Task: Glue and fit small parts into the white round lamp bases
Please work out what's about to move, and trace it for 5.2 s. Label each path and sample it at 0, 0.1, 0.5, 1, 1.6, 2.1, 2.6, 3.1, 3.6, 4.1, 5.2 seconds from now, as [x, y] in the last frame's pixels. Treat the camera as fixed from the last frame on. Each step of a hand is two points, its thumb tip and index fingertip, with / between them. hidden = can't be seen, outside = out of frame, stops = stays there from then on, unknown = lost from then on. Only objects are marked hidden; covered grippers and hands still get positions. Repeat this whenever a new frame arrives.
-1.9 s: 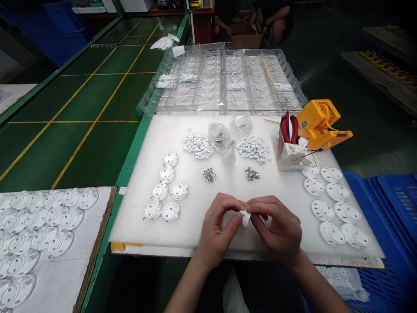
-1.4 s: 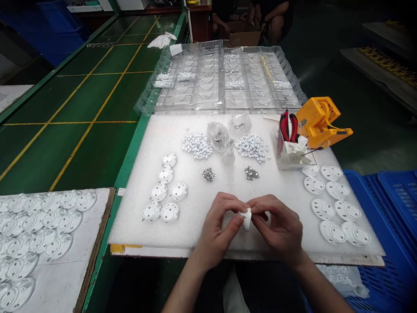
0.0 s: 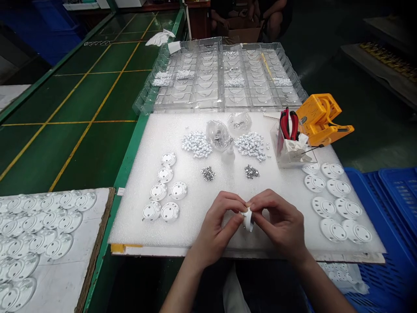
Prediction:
white round lamp base: [248, 220] [248, 221] [250, 222] [244, 216] [240, 214] [240, 207] stops
translucent glue bottle: [228, 156] [228, 156] [228, 156] [228, 156] [273, 165] [289, 183] [287, 186] [286, 186] [284, 186] [285, 186] [294, 172]
left hand: [242, 215]/[248, 213] [242, 217]/[249, 215] [261, 242]/[255, 216] [253, 234]/[242, 213] [225, 211]/[233, 204] [227, 201]/[232, 198] [229, 198]/[233, 196] stops
right hand: [248, 208]/[249, 212] [249, 209]/[250, 214] [252, 209]/[253, 215] [244, 177]/[243, 170] [276, 162]/[272, 166] [284, 177]/[282, 192] [278, 174]/[287, 196] [275, 175]/[285, 197] [273, 176]/[282, 199] [273, 177]/[284, 199] [302, 163]/[287, 183]

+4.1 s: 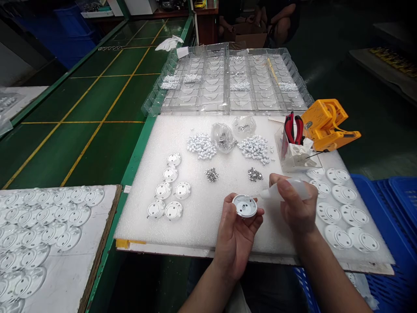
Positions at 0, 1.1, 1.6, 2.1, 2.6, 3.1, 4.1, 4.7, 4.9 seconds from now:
white round lamp base: [244, 206] [244, 206] [235, 203] [237, 203] [238, 204] [240, 205] stops
translucent glue bottle: [289, 190] [299, 175] [242, 177] [237, 178] stops
thin metal rod: [317, 157] [317, 157] [313, 154] [311, 152] [316, 150] [299, 181] [257, 193] [319, 168] [341, 156]
left hand: [233, 199]/[237, 198] [234, 199]/[237, 198] [224, 199]/[236, 194] [225, 200]/[233, 195] [225, 201]/[233, 196] [227, 197]/[235, 197] stops
right hand: [277, 180]/[288, 203] [306, 167]/[291, 186] [236, 179]/[236, 175] [314, 152]/[324, 156] [311, 144]/[319, 158] [363, 167]/[345, 180] [282, 177]/[276, 189] [372, 158]/[364, 173] [345, 153]/[344, 158]

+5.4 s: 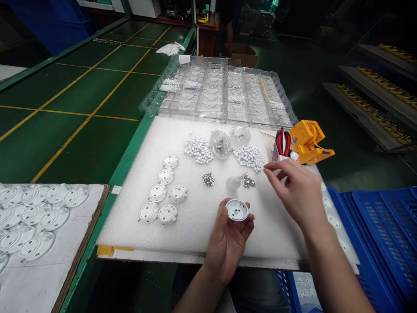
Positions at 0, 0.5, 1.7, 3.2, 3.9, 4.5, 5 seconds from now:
white round lamp base: [237, 210] [237, 209] [244, 218] [247, 216] [249, 219] [247, 220] [223, 210]
small white plastic part: hidden [241, 159] [247, 213] [249, 211] [251, 214] hidden hidden
left hand: [228, 204]/[231, 202] [228, 205]/[233, 202] [245, 221]/[246, 204] [252, 223]/[251, 210] [256, 228]/[254, 215] [251, 228]/[243, 213] [218, 205]/[218, 204]
right hand: [266, 170]/[265, 171] [243, 160]/[242, 161] [247, 210]/[242, 209] [257, 211]/[250, 212] [257, 215]/[253, 217] [262, 205]/[258, 198] [250, 180]/[254, 186]

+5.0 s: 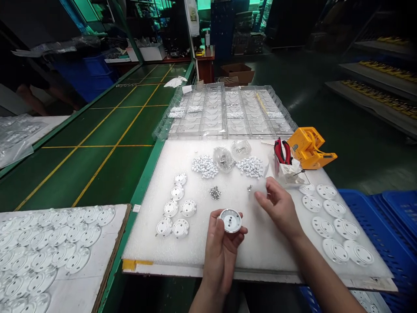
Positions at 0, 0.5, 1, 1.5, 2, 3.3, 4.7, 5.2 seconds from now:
white round lamp base: [229, 221] [243, 222] [245, 222] stops
translucent glue bottle: [242, 193] [286, 198] [284, 201] [283, 202] [282, 202] [283, 203] [241, 190] [241, 190]
thin metal rod: hidden hidden hidden hidden hidden hidden [302, 172] [267, 205]
left hand: [223, 216]/[226, 216] [234, 215]/[239, 218] [232, 214]/[243, 220] [232, 214]/[244, 221] [234, 214]/[243, 221] [234, 215]/[242, 220] [233, 216]/[242, 222] [232, 216]/[245, 224]
right hand: [252, 191]/[258, 197] [290, 182]/[286, 200] [275, 189]/[284, 210] [271, 191]/[283, 212] [269, 192]/[282, 215] [272, 191]/[283, 215] [305, 163]/[311, 173] [292, 184]/[287, 194]

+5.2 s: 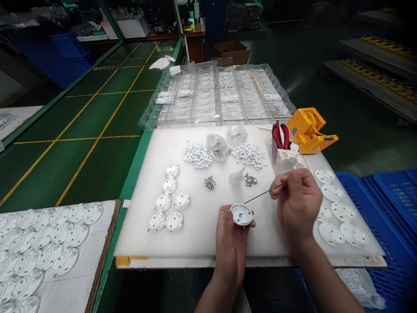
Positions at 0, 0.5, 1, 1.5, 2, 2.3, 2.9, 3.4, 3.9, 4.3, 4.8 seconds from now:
white round lamp base: [241, 215] [242, 215] [242, 214] [241, 214] [241, 214] [240, 214] [244, 217] [246, 218] [249, 220] [188, 187] [188, 185]
thin metal rod: [263, 194] [253, 196] [255, 197] [325, 167] [304, 158] stops
left hand: [226, 207]/[240, 214] [227, 206]/[239, 212] [227, 206]/[240, 213] [228, 206]/[239, 214] [227, 206]/[240, 213] [227, 206]/[239, 212] [232, 206]/[241, 199] [241, 213]/[248, 204] [258, 229]/[252, 207] [191, 192]/[189, 179] [189, 190]/[187, 175]
right hand: [291, 170]/[284, 181] [273, 175]/[270, 187] [272, 176]/[270, 187] [384, 152]/[382, 164] [312, 151]/[319, 149] [293, 178]/[289, 187] [250, 209]/[251, 213] [254, 213]/[256, 218] [254, 214]/[253, 211] [249, 213]/[244, 200] [251, 211]/[244, 200]

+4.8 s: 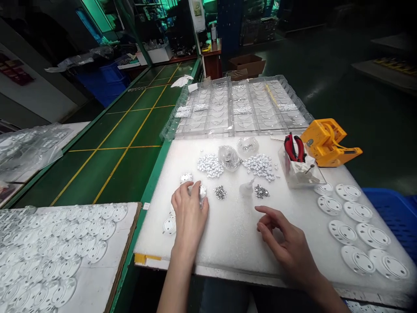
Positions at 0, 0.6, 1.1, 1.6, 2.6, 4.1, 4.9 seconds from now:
white round lamp base: [342, 232] [342, 232] [341, 232] [260, 225] [238, 224] [240, 226] [241, 228]
left hand: [201, 197]/[200, 183] [244, 218]/[253, 213] [241, 222]/[253, 221] [256, 232]/[262, 214] [242, 223]/[243, 221] [247, 222]/[246, 226] [243, 224]/[246, 224]
right hand: [261, 223]/[254, 211] [313, 224]/[308, 222] [336, 236]/[344, 223] [258, 232]/[259, 210] [252, 175]/[248, 178] [264, 181]/[258, 183] [267, 197]/[267, 201]

